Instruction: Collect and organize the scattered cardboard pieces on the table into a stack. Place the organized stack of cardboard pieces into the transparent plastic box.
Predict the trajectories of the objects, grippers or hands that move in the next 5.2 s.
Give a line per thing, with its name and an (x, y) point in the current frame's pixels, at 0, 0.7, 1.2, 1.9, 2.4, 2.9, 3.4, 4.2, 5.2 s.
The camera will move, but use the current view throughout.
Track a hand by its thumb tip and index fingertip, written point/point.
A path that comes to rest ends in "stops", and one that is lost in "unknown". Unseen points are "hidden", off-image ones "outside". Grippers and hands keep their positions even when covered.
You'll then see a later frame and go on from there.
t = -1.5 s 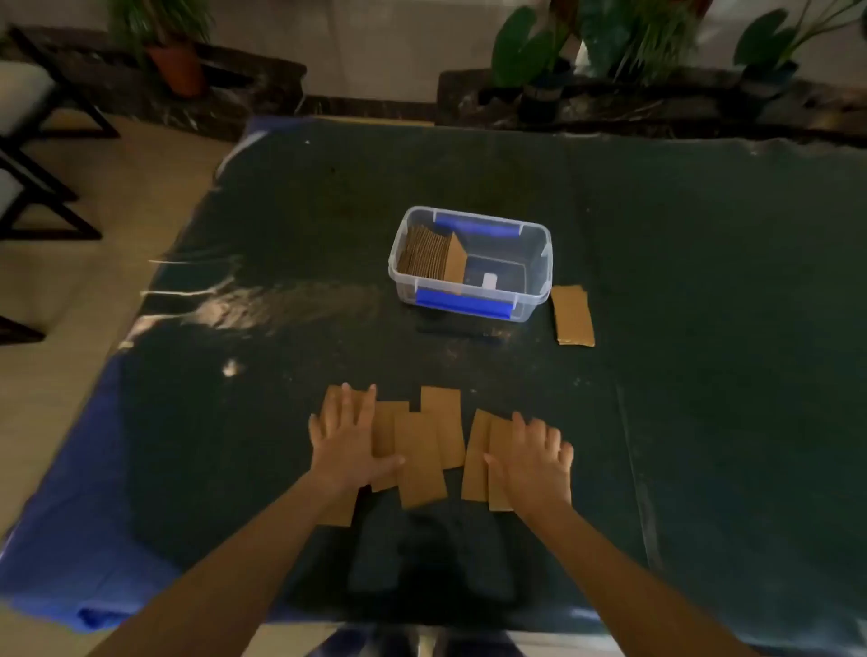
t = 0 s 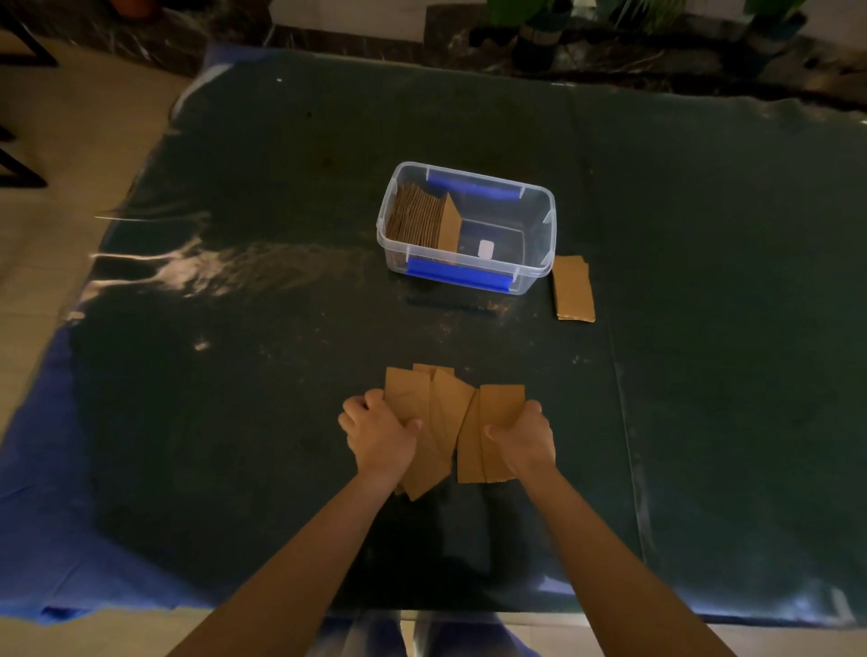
bunch of brown cardboard pieces: (447, 428) (438, 417) (436, 412) (595, 273) (580, 270) (554, 348) (500, 367) (481, 376) (526, 236)
left hand: (419, 421)/(378, 391) (414, 397)/(386, 377) (434, 411)/(404, 372) (594, 277)/(562, 249) (587, 277)/(550, 270) (552, 357)/(547, 331) (497, 392)/(503, 329) (475, 408)/(432, 344) (520, 261)/(504, 233)
right hand: (492, 426)/(516, 416) (450, 409)/(474, 396) (435, 413)/(457, 397) (598, 276)/(620, 263) (586, 275)/(602, 263) (565, 354)/(584, 334) (504, 384)/(514, 333) (503, 384)/(517, 333) (548, 225)/(533, 204)

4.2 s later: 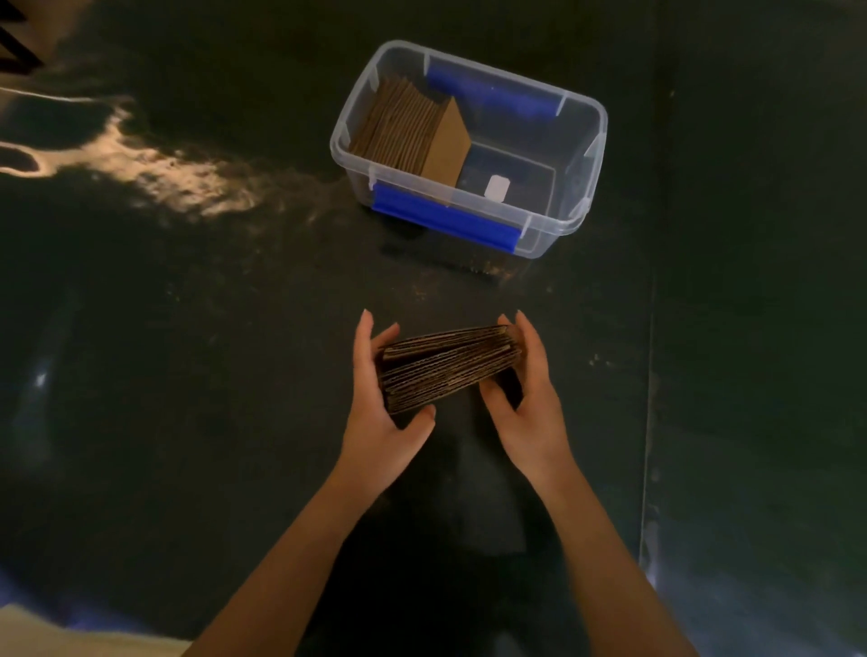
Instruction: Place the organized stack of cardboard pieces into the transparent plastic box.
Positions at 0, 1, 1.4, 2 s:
bunch of brown cardboard pieces: (448, 367) (544, 162) (539, 122) (553, 158)
left hand: (433, 410)/(378, 314) (526, 203)/(507, 152) (552, 154)/(528, 110) (582, 182)/(536, 175)
right hand: (481, 381)/(512, 313) (585, 150)/(566, 110) (549, 133)/(541, 119) (569, 138)/(547, 126)

